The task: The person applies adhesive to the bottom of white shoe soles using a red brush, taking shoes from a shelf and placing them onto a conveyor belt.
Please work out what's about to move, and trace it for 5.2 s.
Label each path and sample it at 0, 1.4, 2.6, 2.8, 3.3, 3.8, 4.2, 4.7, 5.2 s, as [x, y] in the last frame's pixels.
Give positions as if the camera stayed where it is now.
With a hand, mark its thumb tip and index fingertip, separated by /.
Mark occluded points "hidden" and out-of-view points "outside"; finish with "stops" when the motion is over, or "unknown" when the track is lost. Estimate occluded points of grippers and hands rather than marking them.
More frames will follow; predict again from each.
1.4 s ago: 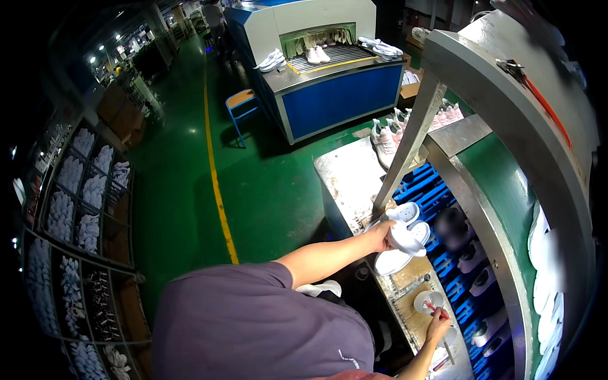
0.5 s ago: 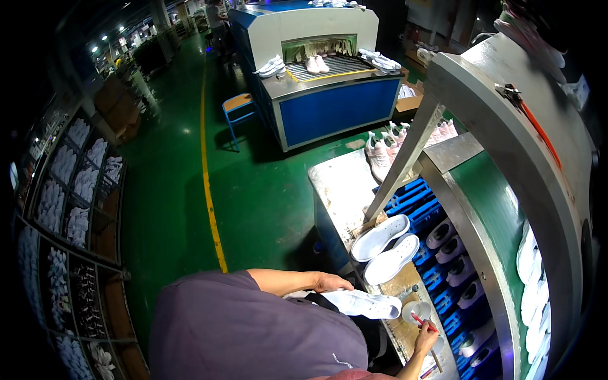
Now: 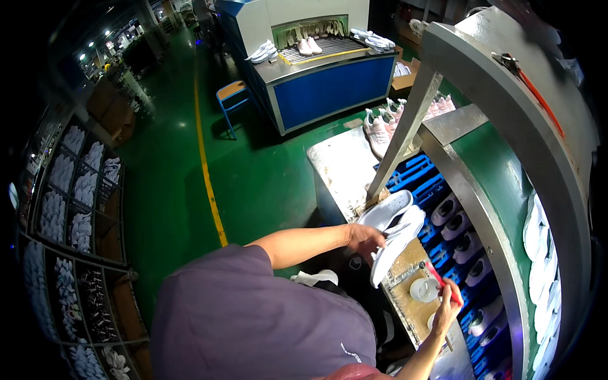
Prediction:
red toothbrush: [446, 287] [453, 291] [471, 311] [444, 315] [432, 302] [443, 298] [452, 290] [452, 282] [460, 266]
white shoe sole: [395, 247] [416, 235] [515, 222] hidden hidden hidden hidden hidden hidden
white shoe sole: [413, 218] [413, 218] [413, 218] [413, 218] [400, 241] [416, 237] [399, 268] [403, 259] [420, 257]
left hand: [382, 246]/[393, 252] [421, 264]/[455, 237] [503, 205]/[508, 201] [449, 219]/[453, 214] [396, 233]/[397, 228] [411, 223]/[422, 232] [413, 242]/[418, 276] [411, 234]/[417, 254] [416, 238]/[429, 249]
right hand: [448, 285]/[444, 281] [459, 295]/[455, 286] [470, 327]/[475, 313] [447, 319]/[449, 312] [434, 297]/[433, 298] [445, 297]/[444, 295] [458, 291]/[453, 287] [457, 283]/[451, 279] [463, 268]/[460, 260]

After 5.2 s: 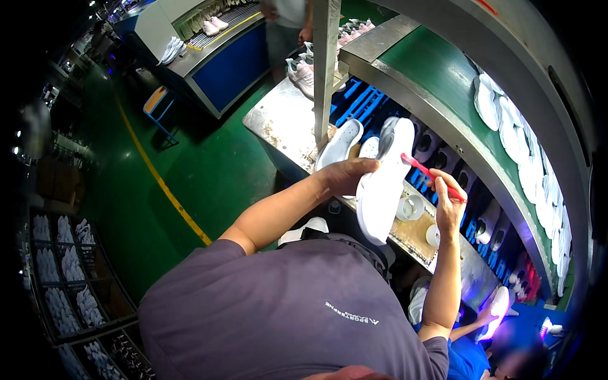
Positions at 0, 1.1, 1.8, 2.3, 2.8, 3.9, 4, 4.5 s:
red toothbrush: [432, 177] [408, 208] [386, 184] [445, 234] [425, 225] [439, 208] [439, 205] [424, 194]
white shoe sole: [386, 180] [372, 176] [353, 147] [474, 82] hidden hidden hidden hidden
white shoe sole: [340, 145] [340, 145] [340, 145] [340, 145] [342, 149] [359, 187] [360, 190] [369, 211]
left hand: [375, 164]/[394, 170] [382, 170]/[387, 142] [364, 167]/[367, 134] [449, 50]/[459, 57] [354, 143]/[340, 135] [350, 165]/[363, 167] [352, 168]/[363, 171] [366, 176]/[383, 213]
right hand: [436, 177]/[430, 171] [416, 209]/[406, 202] [402, 187]/[387, 179] [451, 242]/[448, 230] [427, 225]/[425, 224] [441, 207]/[437, 203] [442, 205]/[438, 201] [429, 194]/[421, 192]

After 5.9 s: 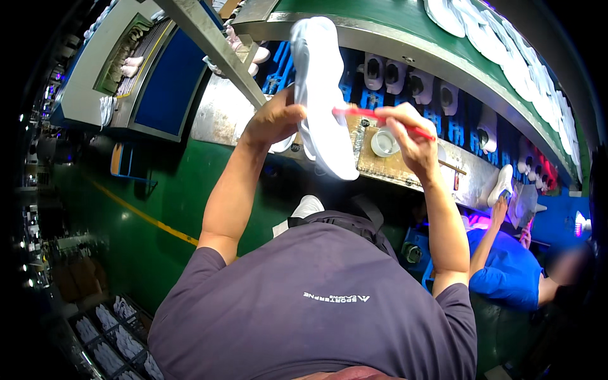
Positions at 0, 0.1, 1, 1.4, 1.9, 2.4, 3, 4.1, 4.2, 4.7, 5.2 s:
red toothbrush: [383, 118] [383, 139] [401, 140] [404, 132] [394, 138] [376, 145] [476, 146] [400, 142] [403, 137] [412, 135] [422, 144]
white shoe sole: [321, 97] [305, 89] [302, 134] [308, 121] [315, 83] [307, 122] [394, 39] hidden hidden hidden hidden
white shoe sole: [282, 142] [282, 142] [282, 142] [282, 142] [282, 142] [282, 142] [282, 142] [302, 112] [308, 120] [317, 119] [331, 137]
left hand: [299, 111]/[322, 85] [286, 97]/[309, 76] [275, 122]/[309, 126] [286, 125]/[311, 118] [310, 114]/[323, 82] [336, 124]/[324, 82] [407, 69]/[409, 50] [296, 113]/[293, 113] [296, 111]/[299, 107] [289, 114]/[313, 107] [307, 128]/[333, 125]
right hand: [388, 122]/[377, 114] [388, 138]/[378, 133] [399, 138]/[398, 140] [403, 131]/[397, 127] [396, 140]/[389, 134] [386, 139]/[373, 139] [490, 157]/[480, 138] [399, 139]/[400, 140] [402, 134]/[403, 135] [416, 133]/[414, 132] [423, 143]/[421, 140]

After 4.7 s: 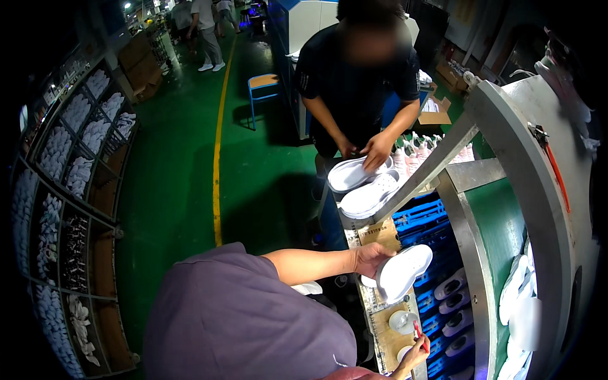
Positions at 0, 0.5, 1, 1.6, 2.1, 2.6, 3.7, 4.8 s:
red toothbrush: [419, 335] [419, 346] [430, 334] [410, 343] [414, 340] [412, 329] [441, 333] [410, 355]
white shoe sole: [404, 273] [394, 287] [394, 318] [426, 294] [432, 265] [413, 257] [388, 290] hidden
white shoe sole: [369, 279] [369, 279] [369, 279] [369, 279] [369, 279] [369, 279] [369, 279] [381, 260]
left hand: [396, 249]/[408, 262] [390, 267]/[400, 282] [406, 282]/[399, 317] [415, 281]/[424, 284] [412, 276]/[431, 259] [385, 299]/[409, 287] [400, 254]/[395, 300] [391, 269]/[390, 250]
right hand: [423, 337]/[422, 335] [420, 346]/[421, 343] [431, 337]/[429, 332] [414, 345]/[411, 337] [417, 343]/[415, 335] [419, 332]/[415, 323] [442, 333]/[439, 328] [411, 358]/[413, 353]

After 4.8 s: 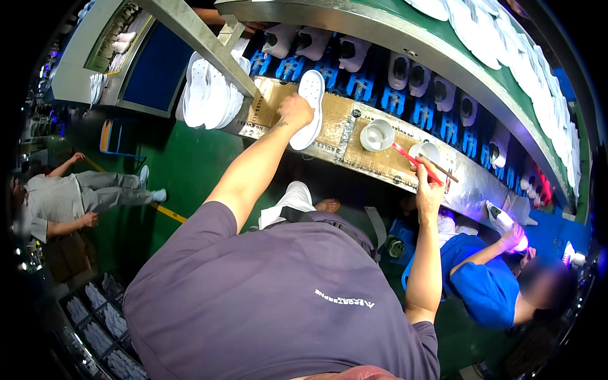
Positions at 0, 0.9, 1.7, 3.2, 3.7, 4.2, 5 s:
red toothbrush: [417, 163] [396, 135] [384, 114] [368, 154] [339, 171] [371, 120] [424, 164]
white shoe sole: [307, 109] [296, 128] [296, 160] [263, 124] [270, 133] [258, 78] outside
left hand: [314, 109]/[295, 97] [277, 120]/[310, 118] [284, 127]/[325, 155] [322, 151]/[305, 87] [306, 115]/[285, 72] [299, 121]/[292, 94] outside
right hand: [420, 166]/[418, 159] [397, 134]/[396, 132] [387, 113]/[380, 113] [378, 151]/[364, 148] [354, 168]/[337, 162] [380, 117]/[368, 113] [432, 169]/[428, 158]

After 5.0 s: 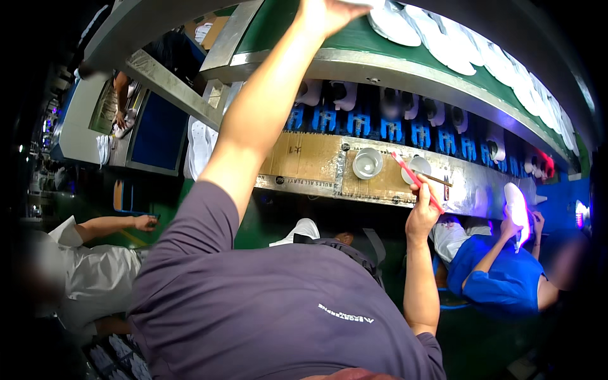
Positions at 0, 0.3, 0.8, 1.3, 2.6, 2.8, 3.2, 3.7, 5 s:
red toothbrush: [417, 181] [384, 198] [341, 183] [269, 152] [336, 181] [348, 166] [353, 166] [354, 158] [405, 166]
stack of white shoe soles: [201, 147] [201, 147] [210, 150] [215, 149] [255, 174] [277, 155] [287, 154] [298, 157] [295, 144]
left hand: outside [340, 80]/[366, 89] [214, 182]/[207, 178] [217, 151]/[210, 141] [281, 189]/[278, 158] [293, 164]/[290, 148] [284, 149]/[272, 135] [326, 168]/[312, 155] [276, 163]/[327, 174]
right hand: [425, 184]/[419, 175] [391, 200]/[387, 192] [333, 182]/[329, 178] [253, 155]/[267, 147] [313, 193]/[330, 172] [326, 171]/[335, 158] [333, 169]/[335, 161] [323, 174]/[342, 156] [403, 167]/[402, 164]

